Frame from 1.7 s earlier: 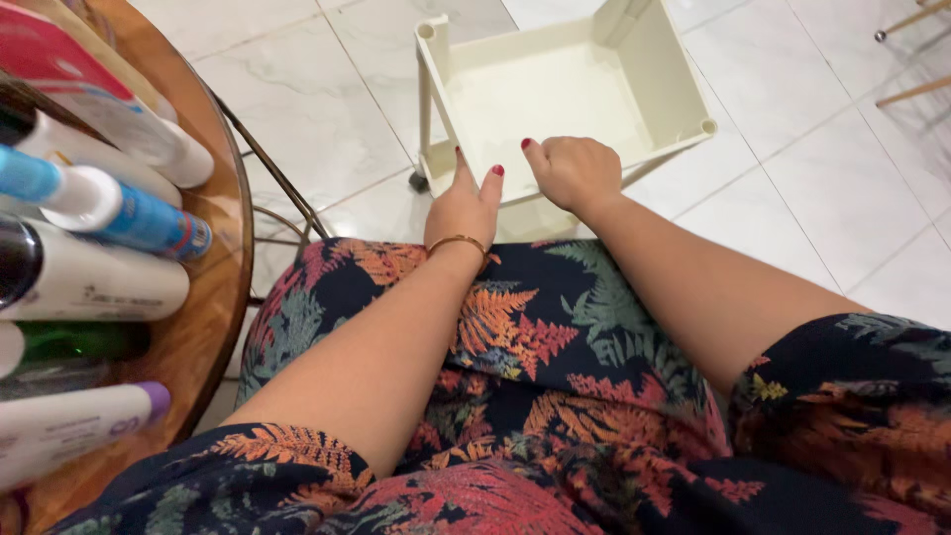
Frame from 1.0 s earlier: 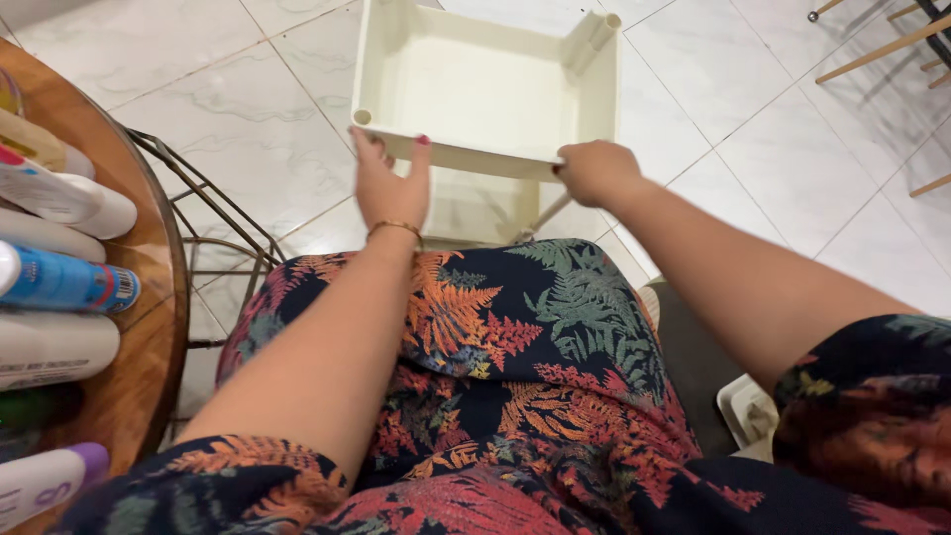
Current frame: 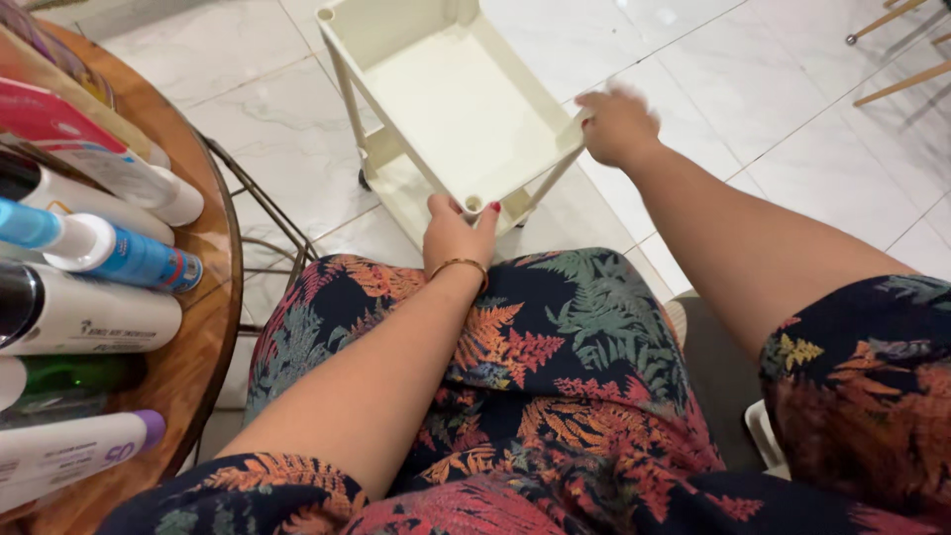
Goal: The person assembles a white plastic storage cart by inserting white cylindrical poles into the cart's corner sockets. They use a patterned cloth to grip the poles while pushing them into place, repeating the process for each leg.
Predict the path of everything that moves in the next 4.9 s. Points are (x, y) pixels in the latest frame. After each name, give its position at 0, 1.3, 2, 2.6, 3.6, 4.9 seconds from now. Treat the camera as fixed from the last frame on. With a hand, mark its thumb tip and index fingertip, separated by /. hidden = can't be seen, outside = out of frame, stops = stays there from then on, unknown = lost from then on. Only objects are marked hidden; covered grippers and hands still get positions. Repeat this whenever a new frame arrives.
white plastic storage cart: (450, 119) (550, 122) hidden hidden hidden hidden
red patterned cloth: hidden outside outside (643, 247) (437, 163) (510, 212)
white cylindrical pole: hidden hidden outside (624, 295) (470, 239) (449, 208)
left hand: (494, 206)/(453, 206) (470, 121)/(395, 87) outside (708, 234)/(700, 247) (487, 120)/(447, 106) (443, 100)/(506, 129)
right hand: (590, 122)/(579, 98) (906, 518)/(930, 464) outside (771, 239)/(708, 237) (602, 407)/(573, 428) (586, 375)/(555, 422)

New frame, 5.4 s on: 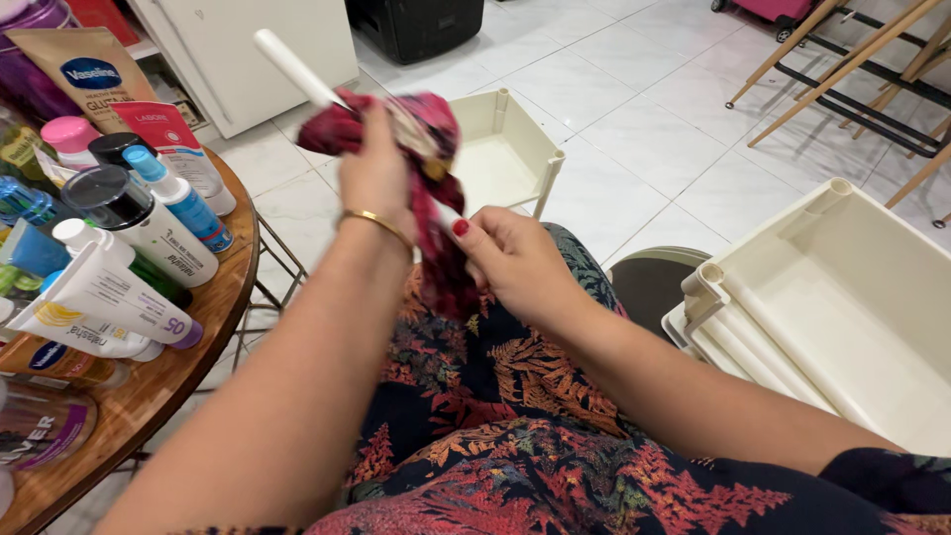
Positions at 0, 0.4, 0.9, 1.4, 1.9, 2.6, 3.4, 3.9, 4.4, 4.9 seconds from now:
red patterned cloth: (416, 156) (450, 169) (439, 162) (473, 165) (502, 219) (503, 221) (501, 202) (491, 198) (494, 216) (392, 152)
white cylindrical pole: (379, 146) (398, 138) (390, 135) (462, 187) (523, 162) (476, 229) (462, 239) (463, 228) (488, 179) (354, 138)
left hand: (367, 100)/(393, 121) (417, 113)/(427, 127) (420, 116)/(418, 147) (488, 161)/(479, 158) (525, 227)/(504, 214) (530, 224)/(506, 219) (524, 212)/(510, 208) (520, 190)/(507, 185) (515, 210)/(504, 205) (349, 83)/(371, 99)
right hand: (460, 221)/(462, 255) (476, 221)/(468, 252) (468, 218)/(487, 223) (543, 154)/(519, 150) (612, 44)/(594, 75) (549, 101)/(533, 115) (526, 101)/(508, 125) (504, 101)/(485, 125) (515, 35)/(503, 53) (429, 216)/(453, 249)

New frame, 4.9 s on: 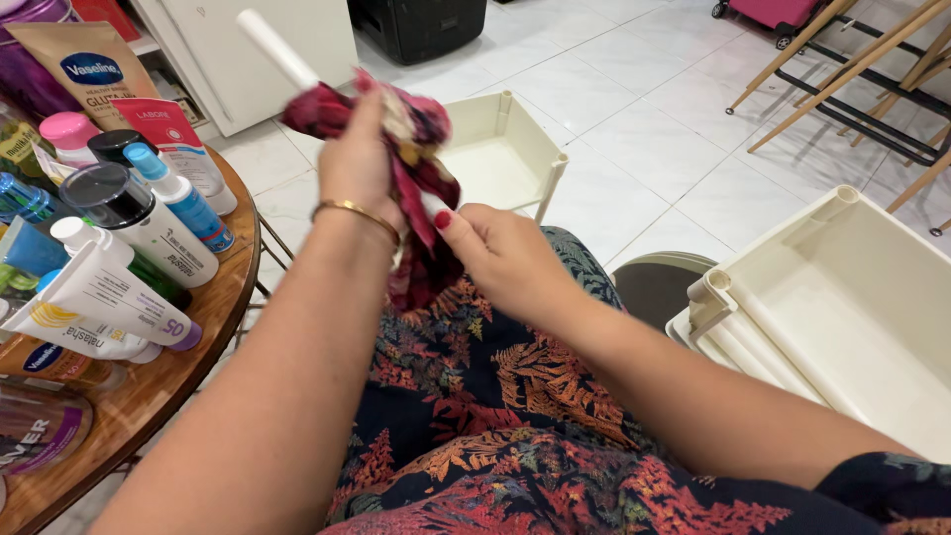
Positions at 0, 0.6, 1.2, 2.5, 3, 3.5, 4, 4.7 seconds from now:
red patterned cloth: (404, 156) (412, 182) (411, 169) (367, 137) (368, 136) (388, 151) (379, 146) (408, 179)
white cylindrical pole: (369, 141) (382, 179) (372, 158) (367, 159) (375, 172) (374, 172) (364, 173) (380, 197)
left hand: (365, 86)/(386, 103) (348, 102)/(376, 122) (343, 89)/(376, 101) (248, 71)/(309, 77) (295, 83)/(251, 101) (262, 89)/(331, 107) (256, 91)/(323, 109) (319, 132)/(362, 135)
right hand: (441, 221)/(463, 254) (447, 240)/(484, 239) (450, 222)/(482, 230) (478, 219)/(484, 266) (470, 244)/(494, 249) (467, 245)/(479, 251) (466, 228)/(461, 269) (465, 255)/(467, 288)

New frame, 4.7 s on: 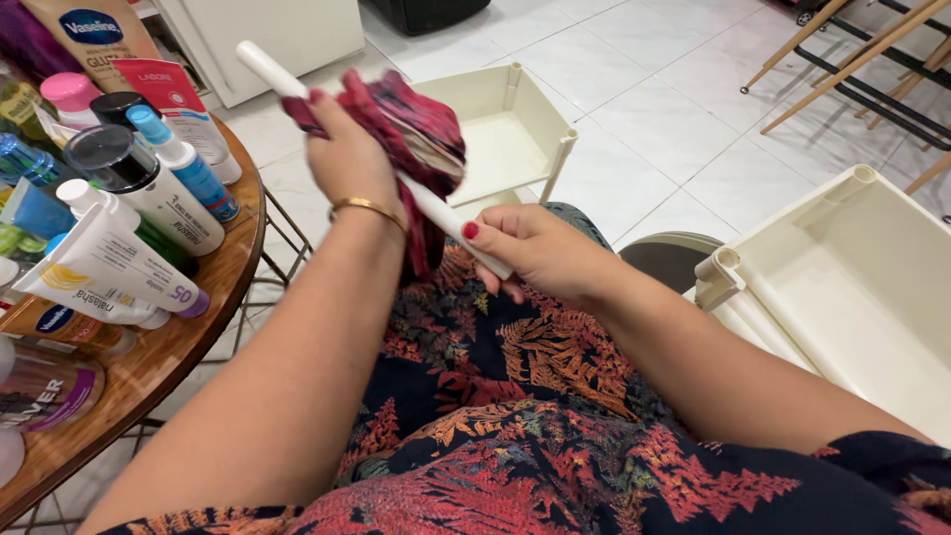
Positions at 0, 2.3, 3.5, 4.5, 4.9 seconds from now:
white plastic storage cart: (490, 141) (437, 130) (465, 148) (481, 123) (491, 117)
red patterned cloth: (409, 146) (472, 287) stops
white cylindrical pole: (379, 163) (433, 94) (430, 89) (426, 93) (431, 98)
left hand: (314, 92)/(360, 98) (433, 201)/(425, 191) (449, 213)/(440, 199) stops
right hand: (468, 226)/(469, 261) (434, 1)/(449, 27) (392, 75)/(423, 93) (391, 79)/(412, 95) (403, 47)/(420, 71)

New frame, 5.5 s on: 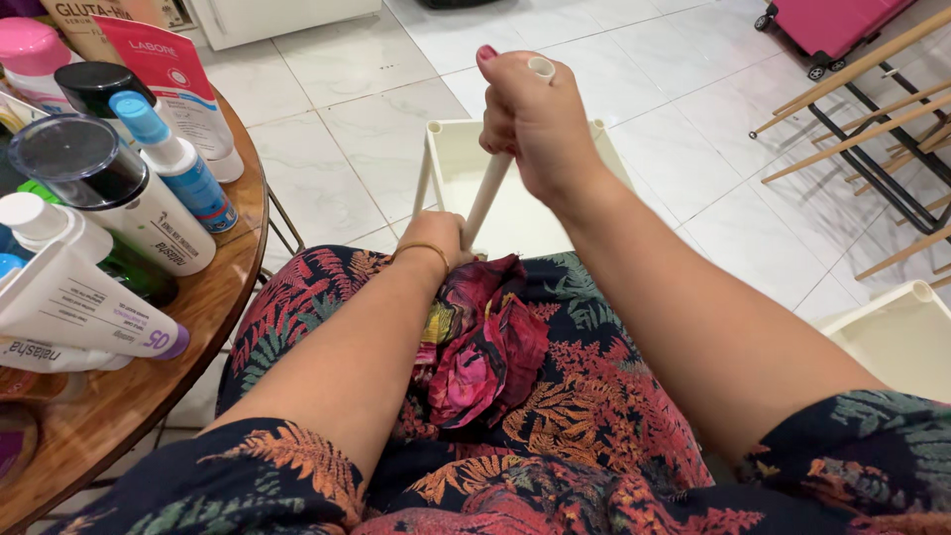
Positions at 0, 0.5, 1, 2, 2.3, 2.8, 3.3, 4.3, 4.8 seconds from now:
white plastic storage cart: (520, 205) (522, 207) (557, 195) (515, 205) (513, 205) (521, 207) (560, 195) (554, 183) (511, 194)
white cylindrical pole: (501, 160) (498, 165) (493, 158) (491, 160) (490, 155) (494, 160) (489, 158) (486, 151) (474, 144)
right hand: (484, 56)/(527, 100) (469, 91)/(501, 116) (476, 100)/(487, 130) (469, 94)/(511, 127) (478, 72)/(500, 119) (462, 122)/(494, 149) (464, 122)/(481, 147) (448, 143)/(462, 168) (459, 55)/(469, 79)

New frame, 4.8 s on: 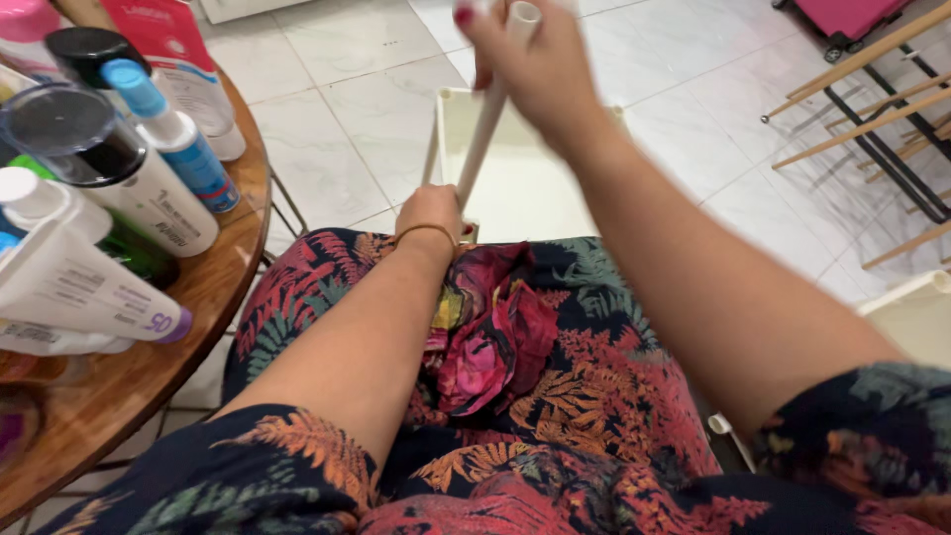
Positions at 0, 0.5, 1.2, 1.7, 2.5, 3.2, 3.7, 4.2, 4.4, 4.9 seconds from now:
white plastic storage cart: (523, 175) (550, 178) (537, 194) (542, 194) (519, 165) (644, 271) stops
red patterned cloth: (487, 330) (487, 330) (487, 330) (487, 330) (487, 330) (491, 352) (580, 255) (643, 227) (620, 171) (634, 170)
white cylindrical pole: (489, 119) (508, 130) (481, 159) (475, 110) (418, 56) stops
white cylindrical pole: hidden hidden hidden hidden hidden (840, 485) outside (703, 242) (627, 233) (627, 244)
left hand: (464, 228)/(453, 212) (461, 229)/(453, 212) (459, 229)/(450, 211) (443, 197)/(436, 192) (465, 216)/(444, 184) (505, 351)/(474, 322) (584, 199)/(588, 216) (683, 145)/(677, 149) (587, 97)/(592, 122) (569, 79)/(601, 111)
right hand: (470, 24)/(480, 51) (524, 136)/(548, 107) (501, 167)/(531, 131) (459, 162)/(455, 148) (579, 241)/(563, 238) (804, 443)/(831, 436) outside (683, 208)/(685, 192) (626, 276)/(621, 234) (646, 273)/(630, 258)

